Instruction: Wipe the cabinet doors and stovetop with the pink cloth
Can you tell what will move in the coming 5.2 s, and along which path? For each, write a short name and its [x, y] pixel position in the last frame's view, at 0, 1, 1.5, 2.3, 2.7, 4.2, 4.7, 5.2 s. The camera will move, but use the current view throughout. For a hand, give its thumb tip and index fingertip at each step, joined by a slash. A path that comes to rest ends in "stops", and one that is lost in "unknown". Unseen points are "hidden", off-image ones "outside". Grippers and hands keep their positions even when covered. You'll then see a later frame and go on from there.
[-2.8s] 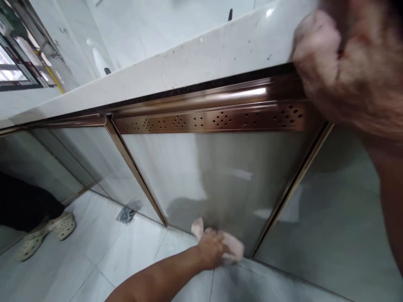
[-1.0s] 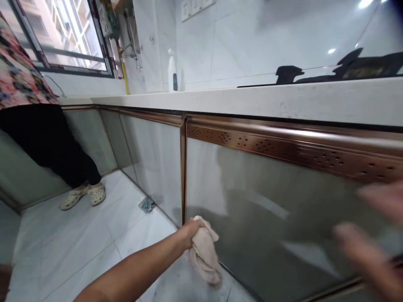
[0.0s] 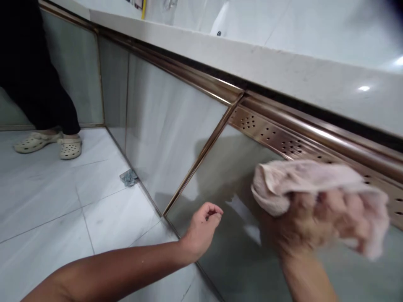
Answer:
pink cloth: [318, 191] [222, 266] [204, 280] outside outside outside outside outside
left hand: [218, 217]/[221, 215] [157, 296]/[156, 294] [151, 288]/[151, 288] outside outside unknown

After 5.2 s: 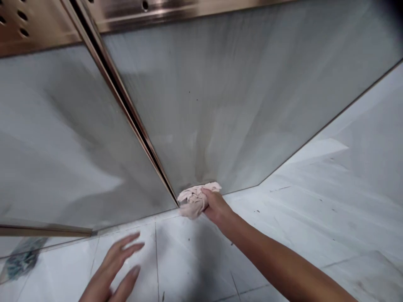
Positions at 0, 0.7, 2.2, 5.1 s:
pink cloth: [196, 199] [193, 189] [284, 162] hidden
left hand: [136, 268]/[142, 244] [153, 158]/[152, 141] [150, 153]/[164, 129] [152, 163]/[152, 142]
right hand: [201, 188]/[201, 187] [190, 197]/[183, 194] [300, 150]/[299, 147] unknown

